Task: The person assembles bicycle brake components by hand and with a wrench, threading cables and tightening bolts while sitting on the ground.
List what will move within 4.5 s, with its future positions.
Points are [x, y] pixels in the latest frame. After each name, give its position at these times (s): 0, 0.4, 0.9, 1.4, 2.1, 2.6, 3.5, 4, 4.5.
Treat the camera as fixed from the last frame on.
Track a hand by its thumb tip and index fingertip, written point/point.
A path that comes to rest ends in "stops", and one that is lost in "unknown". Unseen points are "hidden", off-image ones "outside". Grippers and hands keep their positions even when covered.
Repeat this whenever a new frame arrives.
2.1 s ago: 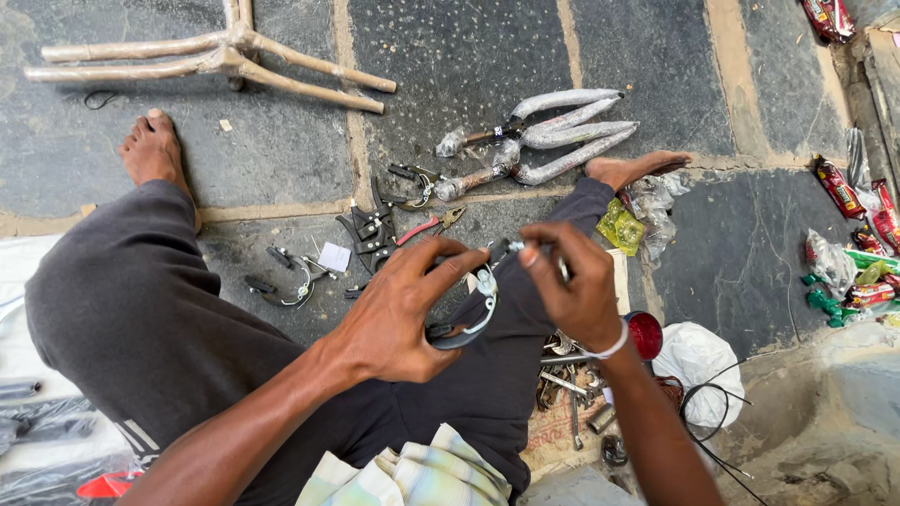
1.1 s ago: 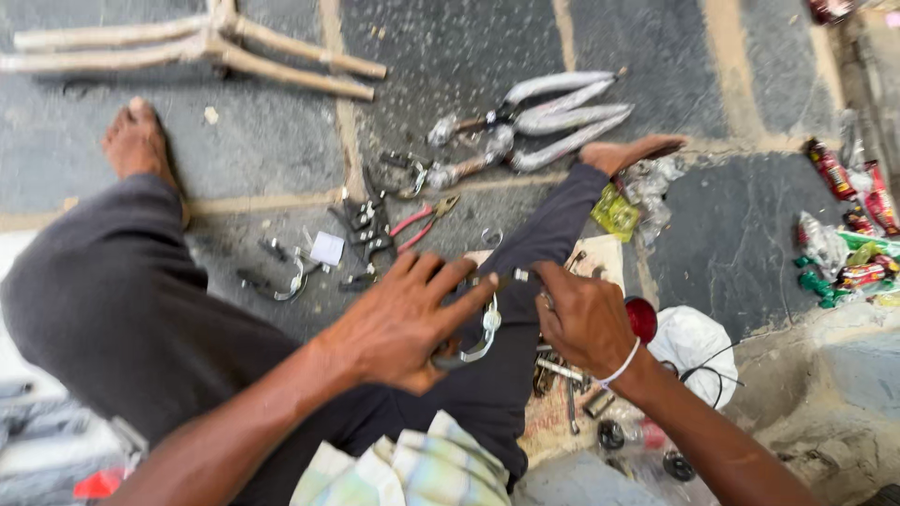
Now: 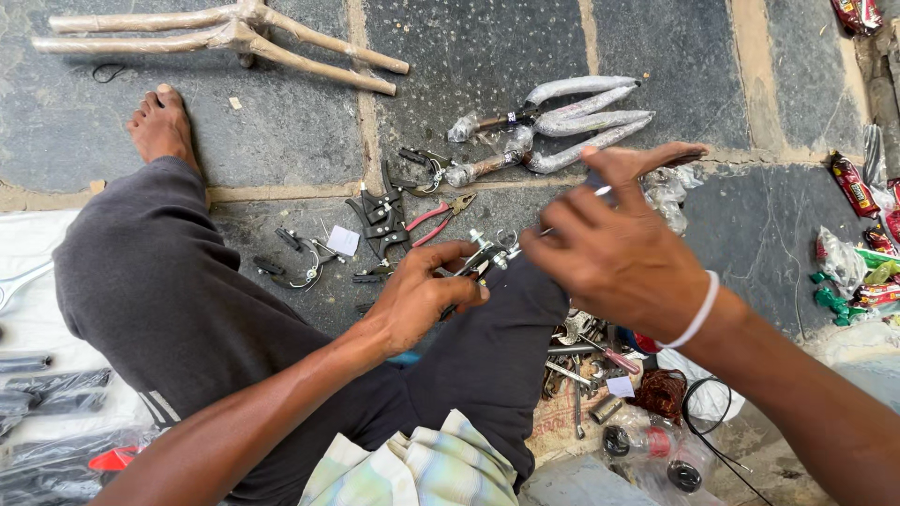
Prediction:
black brake caliper: [481, 263] [492, 274] [489, 268] [490, 258] [489, 257] [494, 276] [471, 357] [393, 328] [420, 355]
small silver wrench: [560, 222] [538, 259] [556, 234] [538, 297] [534, 270] [519, 288] [518, 299] [433, 326] [474, 334]
left hand: [478, 293]/[478, 254] [485, 309]/[493, 262] [488, 306]/[495, 270] [491, 302]/[488, 249] [482, 305]/[501, 243] [488, 329]/[515, 248] [410, 319]/[437, 299] [377, 300]/[408, 304] [441, 378]/[432, 326]
right hand: [558, 244]/[536, 235] [537, 249]/[524, 240] [542, 260]/[527, 250] [529, 277]/[551, 253] [523, 273]/[532, 266] [535, 289]/[517, 297] [495, 333]/[482, 320] [447, 336]/[436, 334] [491, 342]/[477, 330]

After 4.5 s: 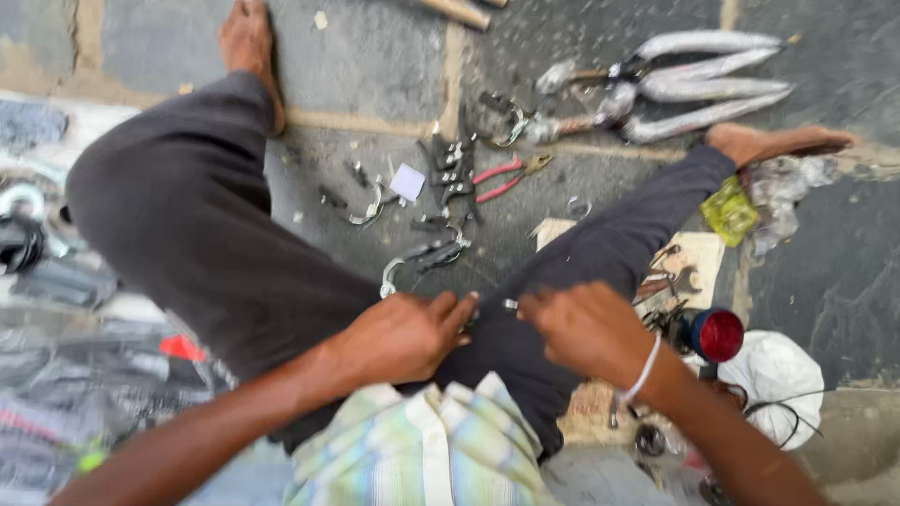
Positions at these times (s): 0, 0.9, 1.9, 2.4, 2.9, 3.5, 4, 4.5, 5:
black brake caliper: [457, 316] [450, 314] [437, 333] [435, 340] [428, 339] [428, 339] [430, 336] stops
small silver wrench: [517, 305] [472, 318] [463, 325] [461, 317] [456, 322] [461, 319] [464, 330] [465, 318] [476, 331]
left hand: [473, 344]/[475, 290] [432, 284]/[450, 308] [410, 292]/[444, 333] [421, 292]/[445, 319] [411, 288]/[440, 317] [413, 295]/[441, 323] [419, 296]/[448, 328] [422, 299]/[454, 323] [421, 301]/[456, 325]
right hand: [534, 317]/[522, 302] [485, 316]/[482, 291] [467, 337]/[447, 309] [457, 332]/[455, 310] [442, 327]/[444, 312] [441, 333]/[448, 315] [442, 333]/[451, 323] [495, 318]/[473, 305] [489, 337]/[480, 329]

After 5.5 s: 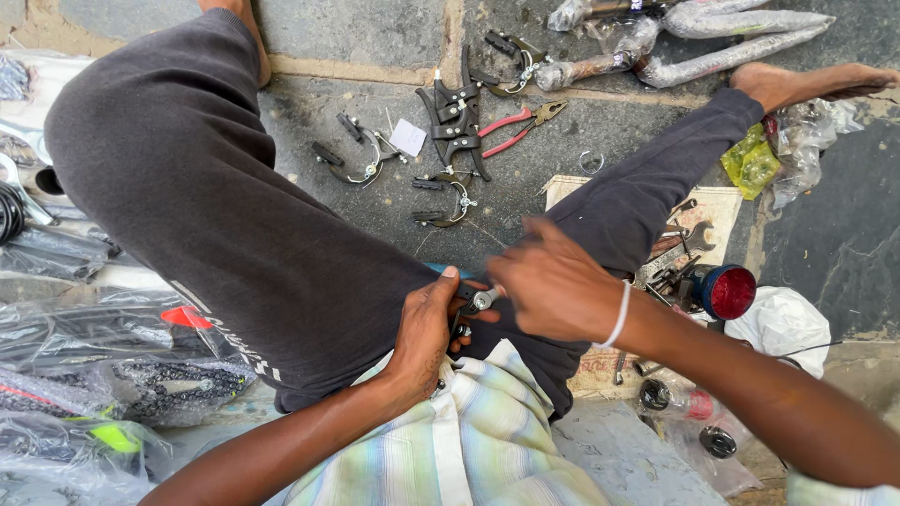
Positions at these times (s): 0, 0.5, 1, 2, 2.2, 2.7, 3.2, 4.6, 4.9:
small silver wrench: [491, 295] [490, 298] [495, 296] [497, 294] [497, 293] [496, 293] [505, 303] [508, 298] [507, 307]
left hand: [450, 269]/[482, 293] [452, 268]/[484, 292] [454, 266]/[485, 291] [456, 269]/[483, 297] [452, 268]/[484, 293] [460, 264]/[486, 293] [457, 261]/[487, 290] [465, 268]/[492, 301] [470, 264]/[494, 300]
right hand: [513, 304]/[503, 296] [518, 294]/[501, 286] [524, 294]/[503, 284] [501, 303]/[486, 282] [506, 294]/[507, 284] [521, 293]/[518, 287] [516, 309]/[514, 310] [508, 310]/[528, 304] [505, 312]/[516, 309]

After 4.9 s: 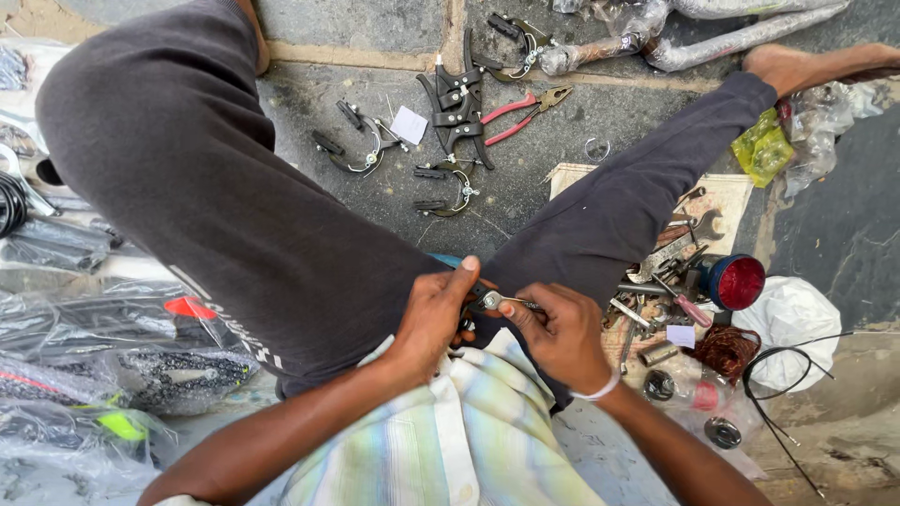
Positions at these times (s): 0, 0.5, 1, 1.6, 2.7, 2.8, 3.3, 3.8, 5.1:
black brake caliper: [472, 309] [458, 292] [448, 294] [467, 303] [459, 305] [460, 304] [473, 298] [466, 298] [470, 308]
small silver wrench: [509, 299] [512, 267] [462, 306] [483, 294] [472, 271] [471, 271] [481, 262] [497, 269] [491, 291]
left hand: [471, 256]/[496, 292] [400, 207]/[422, 209] [432, 241]/[465, 279] [454, 259]/[468, 304] [439, 234]/[471, 270] [442, 238]/[471, 271] [469, 271]/[485, 265] [453, 242]/[489, 273] [460, 253]/[481, 295]
right hand: [507, 305]/[518, 302] [498, 286]/[504, 304] [477, 320]/[468, 314] [489, 311]/[501, 313] [471, 292]/[483, 276] [472, 287]/[483, 275] [488, 275]/[492, 259] [483, 292]/[480, 271] [480, 303]/[488, 282]

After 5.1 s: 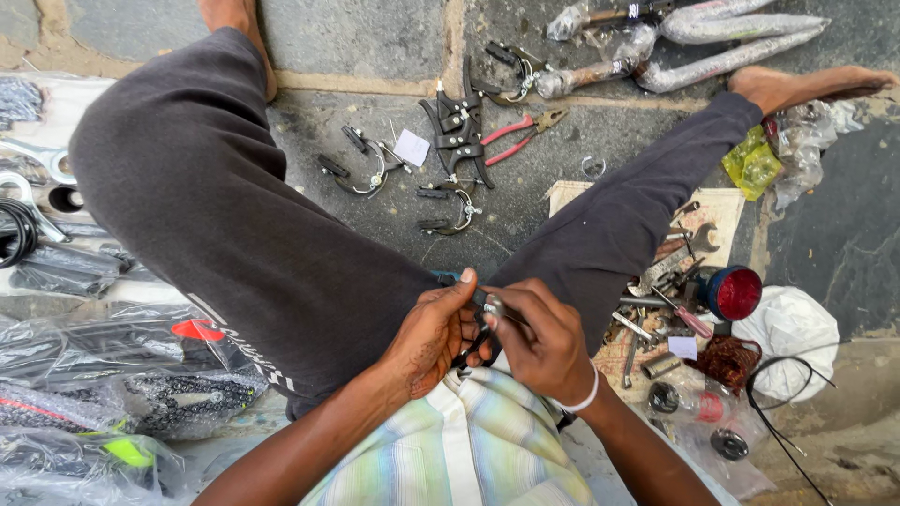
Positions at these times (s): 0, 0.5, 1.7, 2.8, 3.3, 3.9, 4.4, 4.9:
black brake caliper: [477, 323] [478, 321] [487, 327] [488, 348] [479, 340] [451, 101] [324, 138] [324, 138]
small silver wrench: [496, 306] [538, 281] [542, 299] [521, 324] [517, 326] [563, 173] [533, 194] [523, 207]
black brake caliper: [359, 163] [359, 163] [359, 163] [359, 163] [359, 163] [359, 163] [359, 163] [413, 154]
left hand: [465, 270]/[487, 311] [464, 270]/[504, 301] [478, 282]/[511, 312] [486, 294]/[518, 328] [479, 295]/[506, 321] [474, 159]/[462, 155] [394, 192]/[395, 128] [428, 172]/[413, 136]
right hand: [486, 318]/[494, 298] [543, 287]/[537, 282] [563, 317]/[546, 302] [528, 334]/[539, 314] [505, 334]/[530, 330] [558, 167]/[553, 171] [528, 191]/[521, 189] [523, 201]/[515, 197]

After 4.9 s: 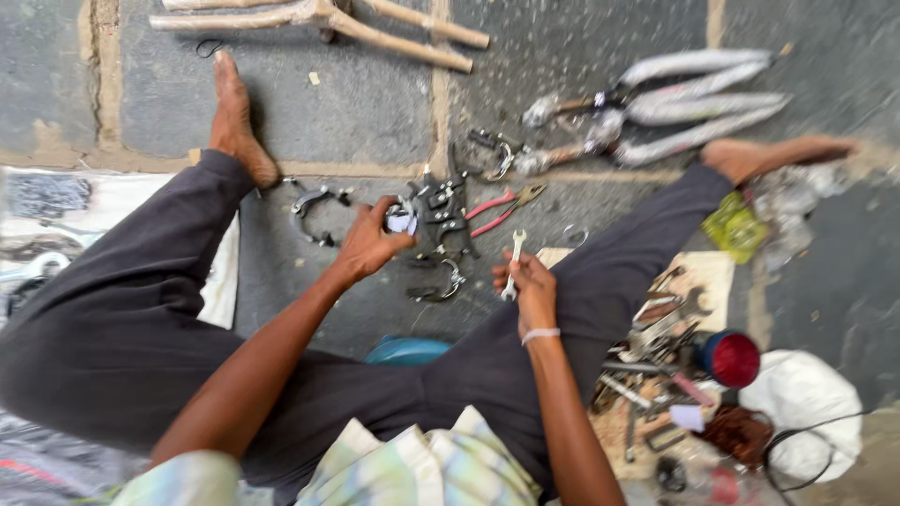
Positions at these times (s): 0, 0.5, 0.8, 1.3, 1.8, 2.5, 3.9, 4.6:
small silver wrench: [513, 266] [514, 301] [532, 321] [525, 313] [509, 319] [571, 288] [550, 345] [563, 372]
black brake caliper: [398, 219] [427, 301] [433, 325] [444, 327] [433, 319] [452, 325] [462, 408] [471, 390]
left hand: [413, 235]/[402, 199] [412, 277]/[473, 252] [424, 323]/[486, 281] [454, 311]/[490, 300] [435, 300]/[477, 291] [459, 338]/[491, 308] [453, 430]/[489, 361] [454, 410]/[498, 338]
right hand: [513, 261]/[505, 256] [520, 316]/[504, 314] [529, 342]/[515, 334] [550, 344]/[544, 339] [501, 328]/[516, 307] [550, 289]/[553, 274] [533, 351]/[521, 346] [574, 350]/[565, 323]

